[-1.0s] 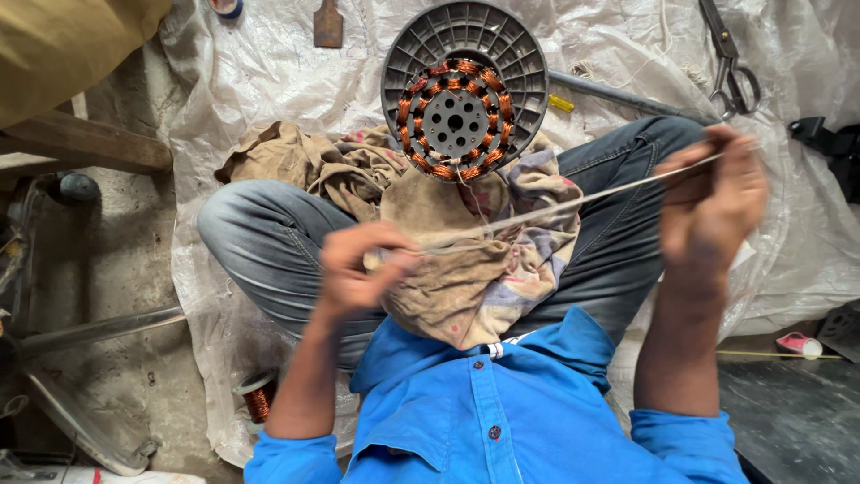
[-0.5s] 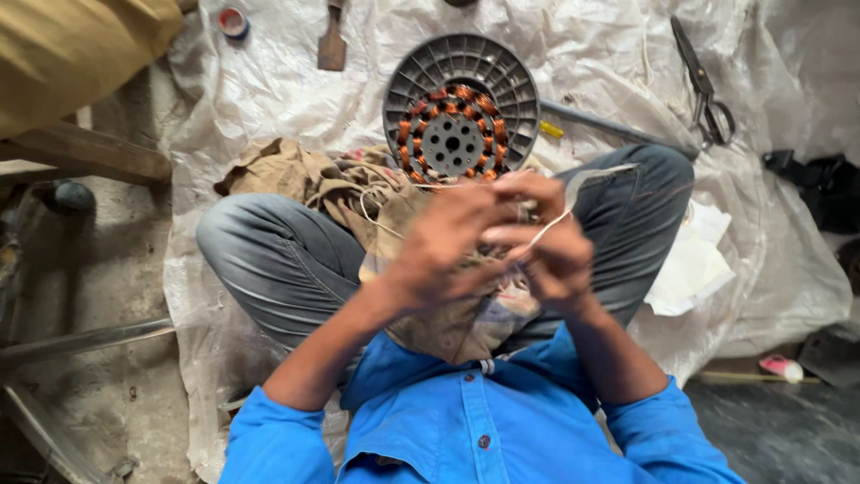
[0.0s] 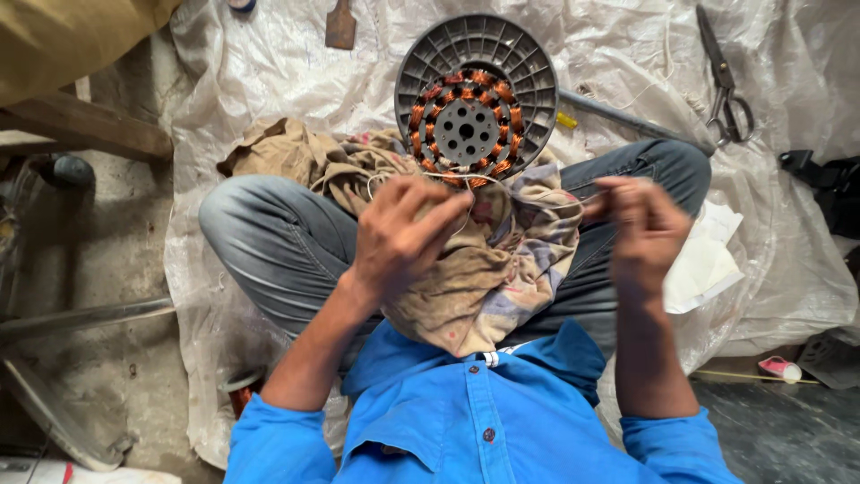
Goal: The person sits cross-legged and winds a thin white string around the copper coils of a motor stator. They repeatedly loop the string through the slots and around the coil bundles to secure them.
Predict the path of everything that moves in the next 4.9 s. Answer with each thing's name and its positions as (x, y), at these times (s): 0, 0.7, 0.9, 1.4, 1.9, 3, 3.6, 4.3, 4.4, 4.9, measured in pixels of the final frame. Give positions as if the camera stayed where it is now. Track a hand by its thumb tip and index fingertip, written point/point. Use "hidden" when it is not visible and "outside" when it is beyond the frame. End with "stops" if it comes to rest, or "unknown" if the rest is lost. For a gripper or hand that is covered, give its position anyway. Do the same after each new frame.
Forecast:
thin white string: (517, 192) (543, 204) (458, 236) (536, 252) (493, 263) (476, 265) stops
left hand: (457, 226)/(462, 204) (473, 206)/(474, 170) (534, 293)/(540, 237) (446, 296)/(457, 278) (493, 205)/(487, 165) (468, 186)/(471, 166) (460, 195)/(475, 189) (463, 169)/(453, 162) stops
right hand: (634, 191)/(607, 188) (623, 196)/(598, 191) (589, 270)/(553, 258) (761, 158)/(741, 152) (533, 185)/(543, 173) (505, 187)/(511, 170) (532, 157)/(541, 151) (510, 112)/(520, 117) (509, 112)/(519, 116) (513, 118)/(521, 120)

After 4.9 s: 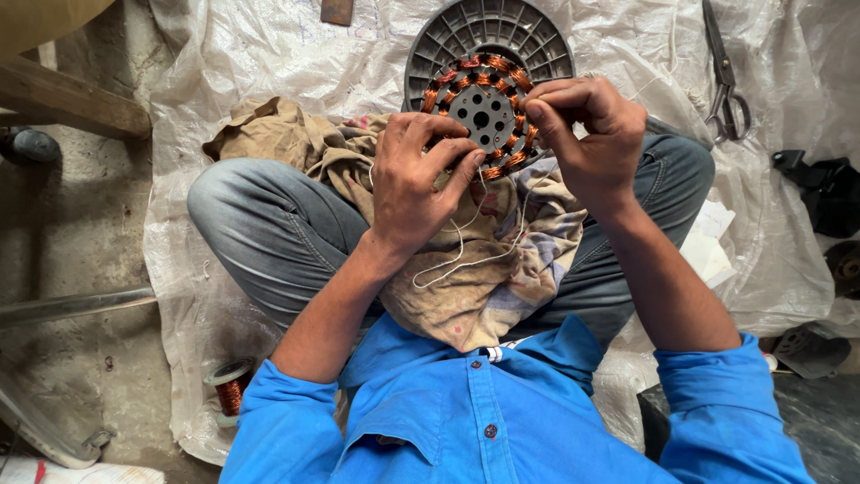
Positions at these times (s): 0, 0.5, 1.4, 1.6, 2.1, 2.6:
thin white string: (481, 261) (480, 260) (484, 260) (487, 257) (466, 194) (581, 159)
left hand: (478, 157)/(469, 148) (479, 158)/(469, 149) (504, 184)/(507, 170) (502, 190)/(507, 177) (519, 260)/(528, 251) (478, 192)/(501, 193)
right hand: (534, 104)/(542, 106) (532, 104)/(542, 109) (494, 115)/(509, 108) (503, 137)/(518, 103) (540, 212)/(535, 195) (806, 133)/(786, 128)

